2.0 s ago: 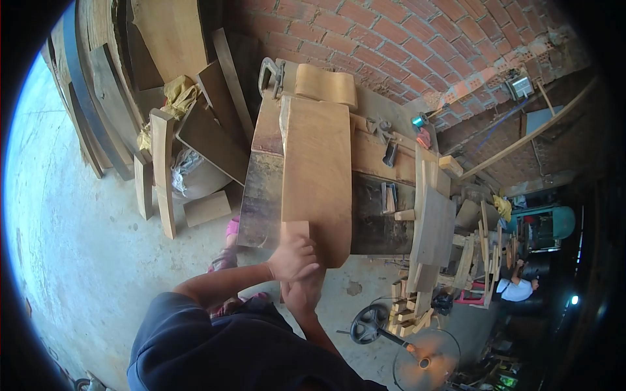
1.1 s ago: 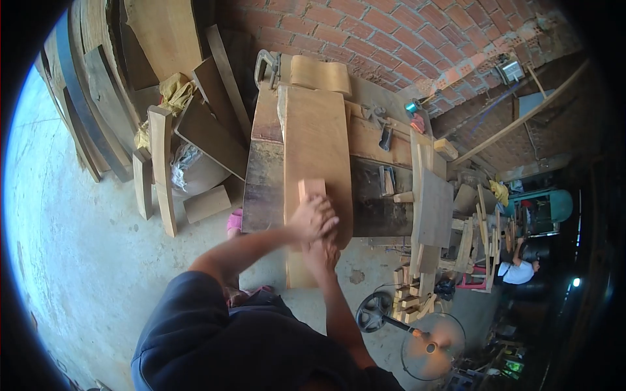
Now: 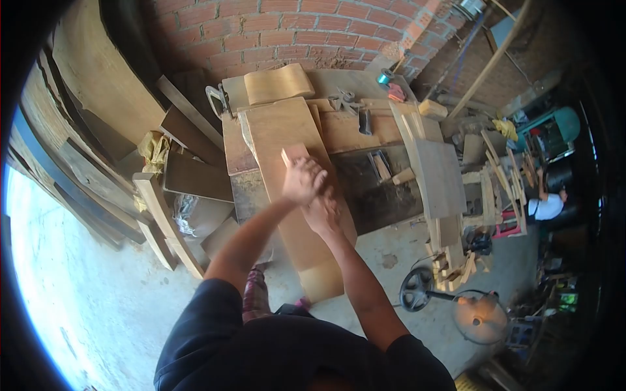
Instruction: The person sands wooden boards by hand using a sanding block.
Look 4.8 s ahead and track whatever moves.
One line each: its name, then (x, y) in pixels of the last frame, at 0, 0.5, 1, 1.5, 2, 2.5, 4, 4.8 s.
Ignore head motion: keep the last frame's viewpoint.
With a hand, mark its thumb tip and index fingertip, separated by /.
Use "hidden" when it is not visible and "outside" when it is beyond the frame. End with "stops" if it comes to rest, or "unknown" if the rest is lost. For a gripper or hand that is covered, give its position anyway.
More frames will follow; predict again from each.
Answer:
reddish wooden sanding block: (302, 168) (333, 196) (311, 109) (324, 246) (287, 123) (296, 178) (305, 254) (262, 128)
left hand: (323, 175)/(320, 169) (350, 206)/(348, 203) (328, 113)/(324, 115) (339, 257)/(338, 248) (297, 128)/(298, 125) (314, 184)/(311, 179) (327, 266)/(324, 260) (279, 130)/(278, 128)
right hand: (303, 203)/(319, 183) (324, 229)/(350, 204) (307, 135)/(319, 129) (315, 276)/(335, 252) (283, 152)/(299, 128) (296, 211)/(312, 191) (306, 286)/(320, 265) (265, 159)/(280, 145)

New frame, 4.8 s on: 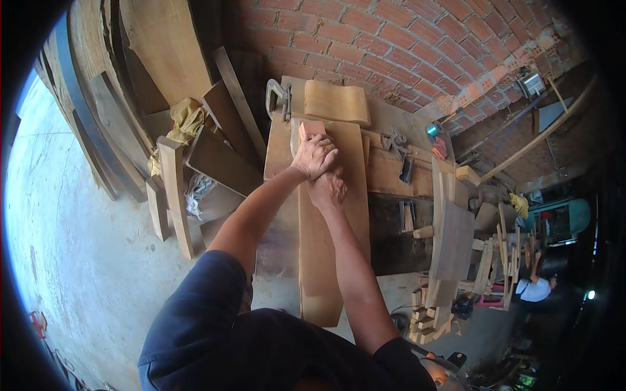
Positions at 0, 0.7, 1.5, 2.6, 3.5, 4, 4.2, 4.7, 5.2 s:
reddish wooden sanding block: (316, 146) (313, 227) (311, 233) (316, 161) (343, 134) (350, 221) (356, 280) (362, 162) (366, 203)
left hand: (334, 155)/(332, 152) (337, 246)/(330, 239) (337, 253)/(331, 243) (342, 177)/(335, 172) (363, 149)/(357, 146) (372, 240)/(367, 232) (375, 301)/(368, 292) (380, 178)/(374, 175) (386, 219)/(379, 212)
right hand: (308, 178)/(327, 169) (305, 256)/(331, 241) (304, 264)/(322, 255) (311, 197)/(327, 185) (334, 166)/(345, 166) (337, 251)/(359, 237) (338, 303)/(357, 293) (348, 189)/(366, 180) (355, 230)/(378, 218)

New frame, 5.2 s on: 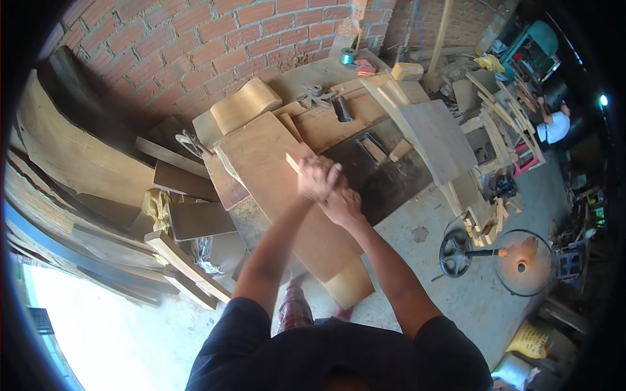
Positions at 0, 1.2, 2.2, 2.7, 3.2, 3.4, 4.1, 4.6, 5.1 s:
reddish wooden sanding block: (312, 168) (252, 161) (245, 149) (286, 206) (309, 238) (269, 187) (307, 242) (267, 203) (234, 157)
left hand: (338, 169)/(332, 166) (271, 152)/(269, 152) (254, 143)/(254, 143) (304, 200)/(301, 195) (334, 246)/(328, 243) (293, 190)/(288, 189) (336, 247)/(329, 242) (289, 204)/(286, 204) (253, 150)/(252, 151)
right hand: (322, 197)/(334, 172) (266, 180)/(272, 157) (260, 170)/(262, 160) (301, 232)/(303, 217) (321, 271)/(330, 249) (285, 219)/(293, 195) (321, 272)/(328, 250) (281, 233)/(290, 209) (250, 184)/(255, 157)

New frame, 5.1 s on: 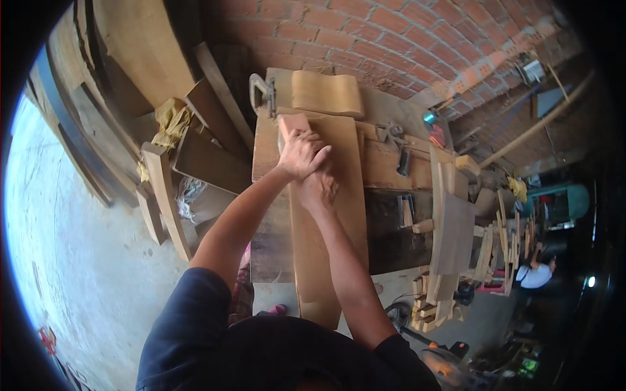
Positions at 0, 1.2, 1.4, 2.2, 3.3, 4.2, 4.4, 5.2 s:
reddish wooden sanding block: (301, 142) (331, 142) (332, 142) (342, 264) (340, 265) (336, 261) (339, 266) (337, 259)
left hand: (327, 152)/(323, 149) (354, 156)/(347, 155) (353, 154)/(347, 154) (294, 254)/(289, 236) (294, 253)/(290, 237) (311, 299)/(304, 269) (310, 307)/(295, 282) (309, 316)/(307, 315)
right hand: (298, 176)/(320, 156) (320, 175)/(345, 157) (319, 175)/(345, 157) (325, 286)/(352, 268) (325, 286)/(354, 267) (321, 279)/(351, 261) (322, 287)/(353, 266) (323, 279)/(354, 261)

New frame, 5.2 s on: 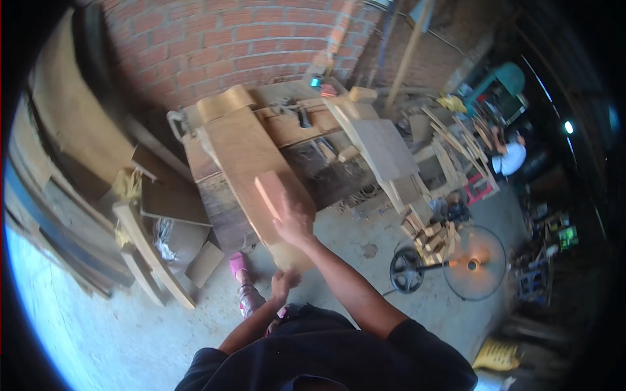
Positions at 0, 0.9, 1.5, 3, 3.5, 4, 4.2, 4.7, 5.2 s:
reddish wooden sanding block: (275, 196) (277, 198) (282, 207) (292, 226) (294, 236) (282, 216) (278, 209) (236, 139) (237, 140)
left hand: (290, 266)/(292, 270) (286, 242)/(264, 213) (269, 233)/(251, 211) (254, 212)/(240, 210) (243, 214)/(237, 212) (256, 229)/(247, 222) (267, 215)/(256, 201) (250, 139)/(249, 139) (256, 138)/(255, 141)
right hand: (275, 221)/(287, 190) (277, 221)/(289, 192) (282, 233)/(289, 206) (294, 249)/(297, 226) (296, 259)/(297, 235) (283, 236)/(283, 213) (280, 228)/(280, 205) (241, 153)/(252, 135) (244, 157)/(257, 137)

